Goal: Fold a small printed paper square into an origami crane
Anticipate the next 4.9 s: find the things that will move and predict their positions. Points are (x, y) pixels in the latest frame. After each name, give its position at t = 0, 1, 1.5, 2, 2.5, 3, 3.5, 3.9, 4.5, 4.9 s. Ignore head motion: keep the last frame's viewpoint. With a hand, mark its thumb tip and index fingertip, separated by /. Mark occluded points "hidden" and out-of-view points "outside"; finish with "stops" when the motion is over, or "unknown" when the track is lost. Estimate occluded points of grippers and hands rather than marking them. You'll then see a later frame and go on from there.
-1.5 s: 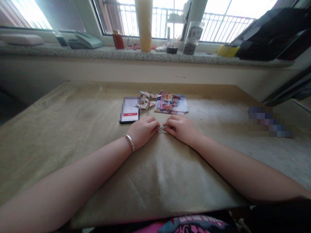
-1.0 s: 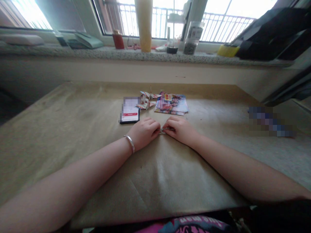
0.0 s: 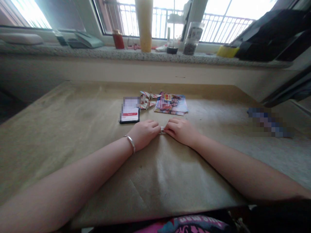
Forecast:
left hand: (159, 132)/(155, 133) (153, 129)/(153, 129) (157, 135)/(157, 130) (156, 129)/(157, 129) (155, 128)/(156, 128) (156, 129)/(157, 129) (156, 131)/(159, 131) (158, 133)/(158, 132) (160, 137)/(162, 135) (159, 137)/(164, 132)
right hand: (164, 130)/(167, 131) (168, 128)/(167, 128) (170, 126)/(169, 126) (167, 126)/(167, 128) (166, 127)/(166, 128) (161, 132)/(163, 130) (161, 132)/(164, 133) (162, 135)/(164, 135) (166, 130)/(165, 130) (166, 130)/(164, 131)

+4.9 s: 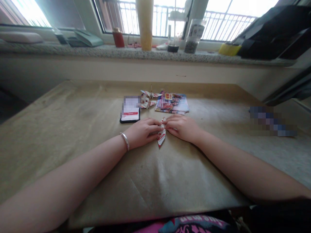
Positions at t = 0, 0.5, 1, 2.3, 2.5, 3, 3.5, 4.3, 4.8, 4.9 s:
left hand: (160, 136)/(165, 131) (161, 137)/(166, 130) (162, 138)/(166, 131) (159, 134)/(162, 131) (159, 134)/(161, 132) (160, 135)/(160, 133) (159, 134)/(156, 134) (160, 133)/(157, 132) stops
right hand: (167, 129)/(165, 130) (168, 126)/(165, 125) (168, 123)/(164, 121) (166, 134)/(166, 134) (168, 132)/(166, 133) stops

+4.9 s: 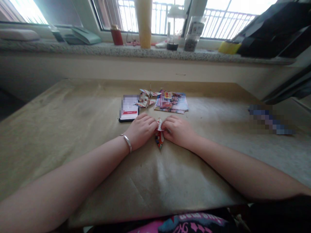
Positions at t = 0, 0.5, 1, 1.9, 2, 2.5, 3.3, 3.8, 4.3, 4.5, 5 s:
partly folded printed paper: (159, 133) (160, 133) (162, 131) (166, 129) (166, 129) (167, 129) (164, 133) stops
left hand: (160, 130)/(155, 129) (158, 127)/(156, 128) (158, 127)/(156, 129) (155, 131)/(164, 130) (155, 131)/(164, 128) (155, 132)/(165, 128) (154, 132)/(164, 131) (155, 132)/(165, 130) (155, 135)/(165, 130) (154, 135)/(165, 132) (153, 134)/(164, 132)
right hand: (165, 131)/(163, 132) (164, 130)/(165, 131) (164, 126)/(167, 129) (166, 122)/(168, 125) (166, 121)/(168, 125) (166, 121)/(169, 126) (165, 124)/(169, 127) (165, 125)/(168, 125) (168, 131)/(167, 133) stops

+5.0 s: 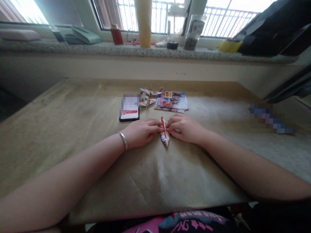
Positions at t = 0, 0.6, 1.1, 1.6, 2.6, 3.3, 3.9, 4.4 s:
left hand: (153, 133)/(165, 132) (154, 132)/(164, 131) (159, 130)/(160, 127) (160, 133)/(161, 127) (161, 135)/(156, 129) (157, 127)/(158, 126) (158, 131)/(159, 131) (158, 134)/(162, 133)
right hand: (169, 131)/(168, 134) (171, 129)/(169, 133) (167, 131)/(165, 132) (162, 135)/(163, 130) (163, 131)/(165, 131) (168, 127)/(167, 128) (167, 134)/(165, 134) (170, 128)/(163, 132)

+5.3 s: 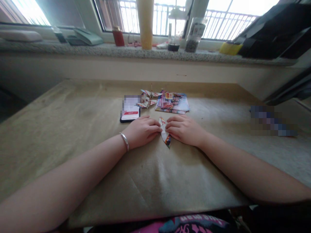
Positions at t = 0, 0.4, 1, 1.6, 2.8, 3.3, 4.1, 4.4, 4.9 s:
partly folded printed paper: (165, 132) (165, 129) (164, 131) (163, 126) stops
left hand: (157, 133)/(161, 133) (159, 133)/(161, 133) (161, 133)/(158, 135) (160, 134)/(159, 133) (161, 128)/(160, 130) stops
right hand: (168, 133)/(166, 133) (169, 132)/(167, 133) (168, 133)/(167, 134) (169, 132)/(167, 134) (166, 127)/(167, 129) stops

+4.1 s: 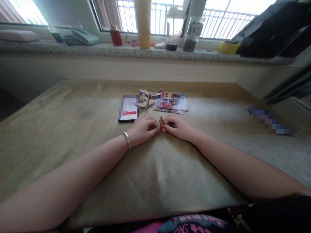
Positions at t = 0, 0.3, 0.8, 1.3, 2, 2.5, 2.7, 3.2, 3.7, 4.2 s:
right hand: (163, 127)/(165, 129) (163, 129)/(165, 131) (164, 127)/(168, 130) (163, 124)/(166, 129) (161, 126)/(163, 123) (162, 129)/(160, 123) (162, 128)/(161, 123) (163, 128)/(162, 126) (165, 132)/(162, 132) (166, 132)/(164, 135)

